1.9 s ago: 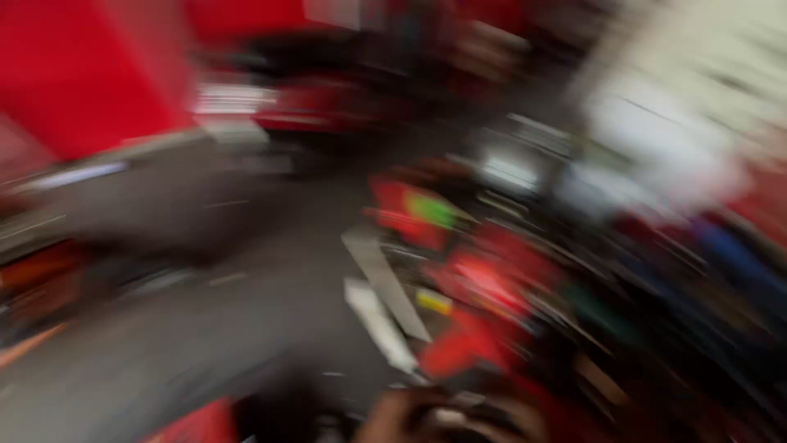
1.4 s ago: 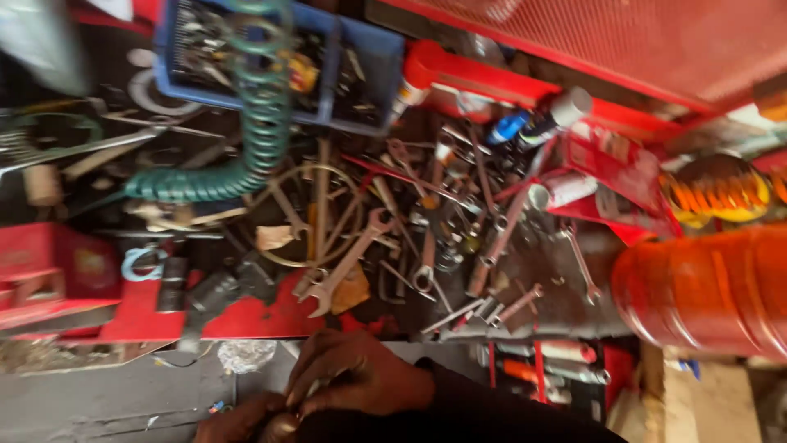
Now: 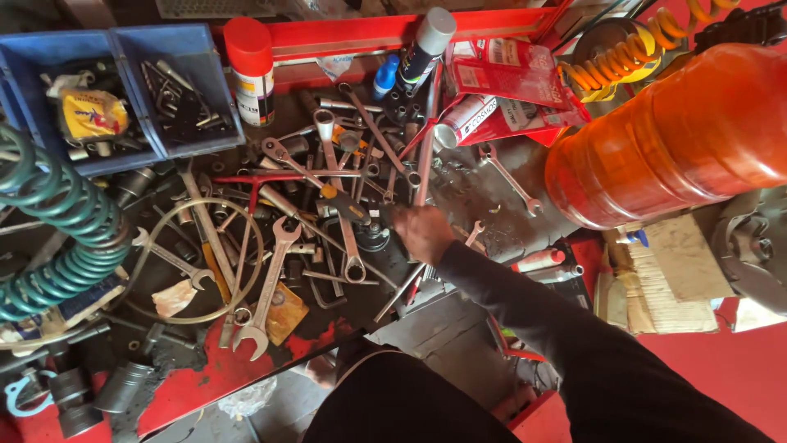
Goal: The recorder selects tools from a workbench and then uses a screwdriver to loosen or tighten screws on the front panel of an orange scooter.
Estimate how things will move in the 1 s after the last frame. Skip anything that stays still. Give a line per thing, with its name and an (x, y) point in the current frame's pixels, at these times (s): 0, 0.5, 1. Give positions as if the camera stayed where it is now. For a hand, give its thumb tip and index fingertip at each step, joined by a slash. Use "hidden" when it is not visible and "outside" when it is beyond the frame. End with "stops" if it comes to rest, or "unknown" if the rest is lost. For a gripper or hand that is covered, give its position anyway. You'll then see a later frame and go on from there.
right hand: (402, 227)/(400, 220) (324, 402)/(306, 384) (333, 357)/(313, 345)

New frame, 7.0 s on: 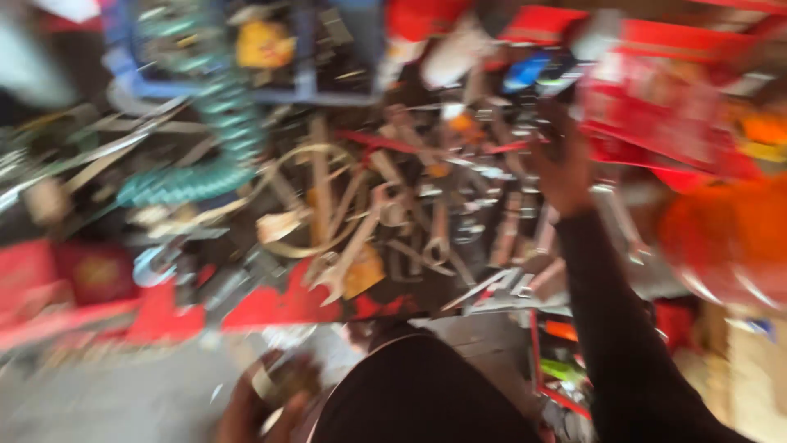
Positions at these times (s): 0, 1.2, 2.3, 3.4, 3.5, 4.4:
metal latch part with slotted arm: (278, 379) (287, 347) (328, 322) (304, 344) (299, 349) outside
left hand: (304, 397)/(283, 357) (299, 356)/(307, 333) (356, 348)/(334, 309) (299, 364)/(297, 345) (293, 369)/(294, 356) outside
right hand: (527, 139)/(537, 112) (406, 210)/(394, 180) (346, 319)/(328, 305) (428, 216)/(426, 199) (403, 242)/(398, 207) (272, 418)/(264, 418)

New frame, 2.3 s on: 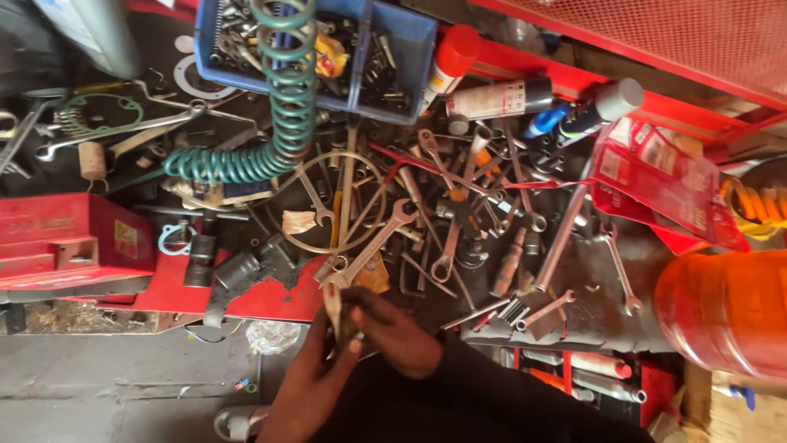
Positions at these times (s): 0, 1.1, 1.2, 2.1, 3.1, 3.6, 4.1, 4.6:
metal latch part with slotted arm: (338, 315) (311, 334) (305, 338) (250, 420) outside outside outside outside
left hand: (362, 345)/(344, 306) (304, 352)/(303, 334) (297, 356)/(299, 344) outside/(219, 422) outside outside outside outside
right hand: (358, 313)/(342, 298) (445, 232)/(445, 216) (420, 251)/(421, 218) (273, 399)/(262, 401) outside outside outside outside

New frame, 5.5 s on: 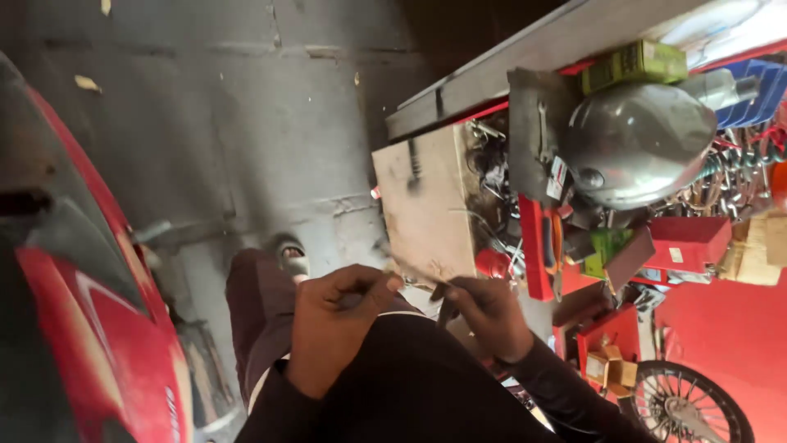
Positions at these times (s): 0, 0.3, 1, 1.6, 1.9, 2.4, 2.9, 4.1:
metal latch part with slotted arm: (412, 273) (350, 172) (355, 70) (366, 75) (361, 63) (333, 31) (378, 30) outside
small metal screw: hidden hidden hidden hidden hidden (460, 167) (470, 142) hidden
left hand: (396, 284)/(396, 275) (351, 160)/(326, 129) (348, 58)/(340, 47) (357, 65)/(347, 51) (349, 48)/(342, 36) (322, 6)/outside (380, 24)/(389, 15) outside
right hand: (448, 292)/(438, 293) (389, 221)/(381, 241) (469, 179)/(472, 179) (458, 201)/(455, 212) (461, 179)/(456, 192) (456, 160)/(457, 168) (478, 149)/(479, 148) outside

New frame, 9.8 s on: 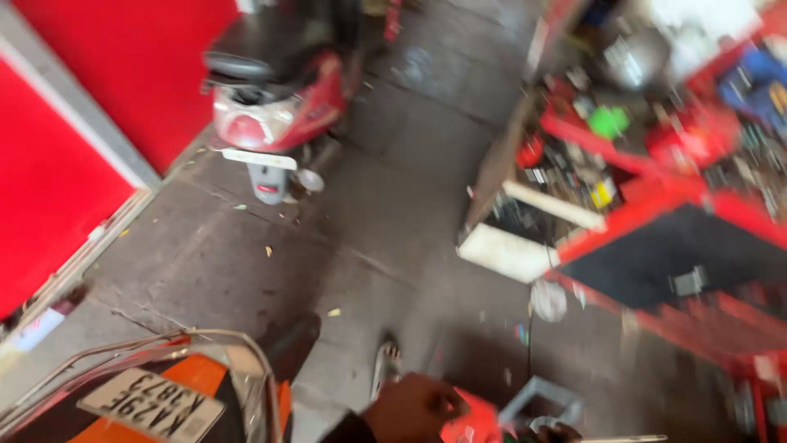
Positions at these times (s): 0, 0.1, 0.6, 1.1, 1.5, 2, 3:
metal latch part with slotted arm: hidden hidden (266, 291) (132, 248) (7, 220) (11, 342) hidden
green-handled screwdriver: hidden hidden hidden (234, 167) outside outside outside
left hand: (451, 420)/(459, 413) (425, 298)/(430, 304) (232, 276)/(238, 267) (79, 244)/(88, 239) outside outside unknown

